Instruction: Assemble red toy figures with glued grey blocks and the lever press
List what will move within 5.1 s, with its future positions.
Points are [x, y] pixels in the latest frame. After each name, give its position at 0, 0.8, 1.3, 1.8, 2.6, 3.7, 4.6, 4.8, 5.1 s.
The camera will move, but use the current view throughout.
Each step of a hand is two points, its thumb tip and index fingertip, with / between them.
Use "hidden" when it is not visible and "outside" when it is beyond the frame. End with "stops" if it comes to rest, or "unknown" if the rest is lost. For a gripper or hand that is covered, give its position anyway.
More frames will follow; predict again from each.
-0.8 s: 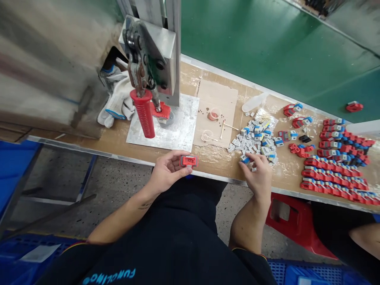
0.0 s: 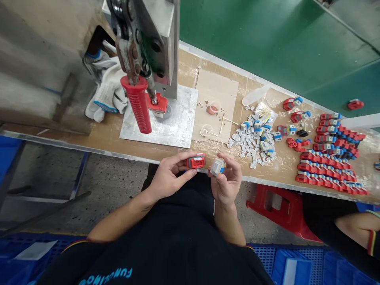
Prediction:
red toy body: [197, 162] [193, 181] [191, 178] [184, 180] [181, 192] [142, 123] [149, 213] [172, 227] [180, 238]
grey block with blue and yellow trim: [218, 167] [204, 183] [200, 184] [194, 191] [181, 206] [147, 133] [133, 226] [160, 239] [168, 253]
assembled red and grey toy figure: [157, 104] [157, 104] [157, 104] [157, 104] [157, 104] [157, 104] [175, 161] [190, 170] [202, 174]
left hand: [199, 171]/[200, 155] [197, 190]/[206, 177] [198, 191]/[209, 173] [202, 193]/[207, 171] [182, 220]/[179, 185] [147, 141]/[162, 119] [112, 248]/[158, 192] [142, 271]/[171, 205] [153, 284]/[169, 210]
right hand: [217, 176]/[219, 159] [207, 188]/[196, 181] [202, 189]/[191, 179] [196, 193]/[183, 182] [181, 219]/[186, 183] unknown

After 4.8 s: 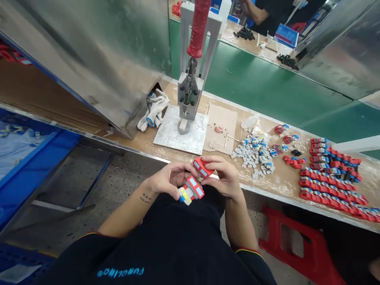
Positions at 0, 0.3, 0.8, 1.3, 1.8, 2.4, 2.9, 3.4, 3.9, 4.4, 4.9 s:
red toy body: [194, 188] [200, 195] [203, 202] [203, 210] [205, 207] [192, 184] [183, 172] [177, 146] [187, 126] [177, 125] [181, 120]
grey block with blue and yellow trim: [186, 196] [192, 204] [197, 212] [196, 222] [200, 219] [187, 193] [179, 181] [176, 154] [177, 143] [178, 133] hidden
assembled red and grey toy figure: [202, 168] [212, 171] [214, 171] [219, 177] [225, 180] [295, 163] [268, 106] [272, 106] stops
left hand: [175, 210]/[193, 177] [182, 218]/[192, 178] [192, 229]/[198, 193] [193, 236]/[201, 204] [199, 231]/[202, 206] [184, 202]/[191, 169] [176, 179]/[177, 165] [177, 155]/[177, 144] [183, 135]/[187, 127] [176, 136]/[177, 122] [180, 126]/[179, 118]
right hand: [199, 185]/[202, 167] [213, 184]/[221, 167] [205, 183]/[222, 167] [214, 191]/[228, 171] [211, 195]/[227, 169] [280, 169]/[300, 153] [267, 96]/[268, 98] [293, 85]/[289, 80] [184, 133]/[187, 121] [178, 138]/[183, 125] [181, 125]/[186, 118]

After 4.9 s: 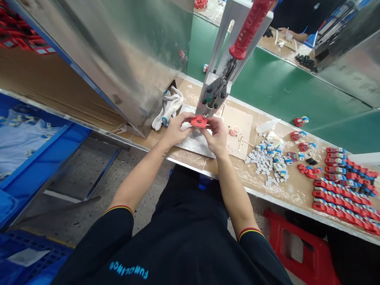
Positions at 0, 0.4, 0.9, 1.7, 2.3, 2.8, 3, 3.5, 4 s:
red-handled press lever: [251, 28] [251, 28] [251, 28] [251, 28] [251, 28] [227, 80] [217, 102] [201, 128] [198, 124]
right hand: [199, 127]/[204, 120] [200, 125]/[206, 118] [200, 127]/[206, 119] [201, 127]/[206, 119] [274, 101]/[302, 78] unknown

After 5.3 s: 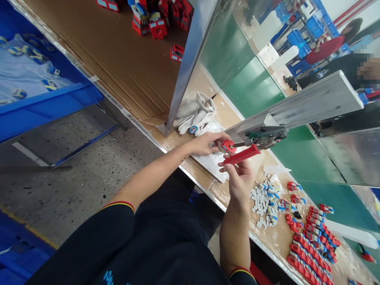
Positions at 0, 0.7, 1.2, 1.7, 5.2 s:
left hand: [217, 150]/[231, 143] [215, 148]/[230, 139] [214, 146]/[235, 143] [216, 136]/[225, 138] outside/[127, 9]
right hand: [224, 162]/[228, 158] [222, 153]/[228, 147] [225, 153]/[236, 145] [238, 147]/[232, 151] unknown

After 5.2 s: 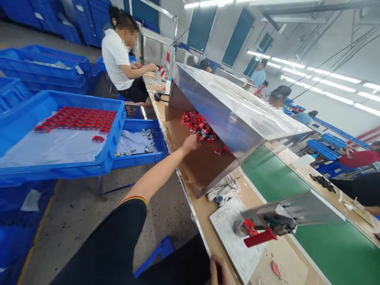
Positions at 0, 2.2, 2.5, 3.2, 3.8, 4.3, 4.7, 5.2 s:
red toy body: [199, 136] hidden hidden [258, 276] [258, 277] [260, 282] [260, 284] outside

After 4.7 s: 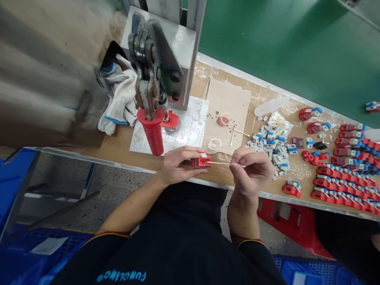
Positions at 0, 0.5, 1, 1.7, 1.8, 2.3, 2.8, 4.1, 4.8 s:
red toy body: [201, 162] [198, 172] [197, 179] [199, 181] [199, 181] [186, 177] [188, 185] [208, 186] hidden
thin wooden glue stick: [223, 164] [231, 172] [214, 182] [213, 185] [214, 184] [233, 157] [219, 147] [216, 148] [216, 148]
left hand: [209, 173]/[204, 158] [198, 166]/[206, 163] [202, 170]/[206, 166] [205, 170]/[209, 167] [205, 170]/[209, 167] [193, 164]/[196, 166] [198, 177]/[183, 170] [219, 185]/[206, 176] unknown
right hand: [231, 161]/[238, 168] [244, 172]/[252, 177] [218, 182]/[227, 193] [212, 183]/[220, 195] [211, 182]/[219, 195] [243, 163]/[246, 169] [220, 148]/[226, 147] [303, 194]/[307, 195] [300, 193]/[308, 193]

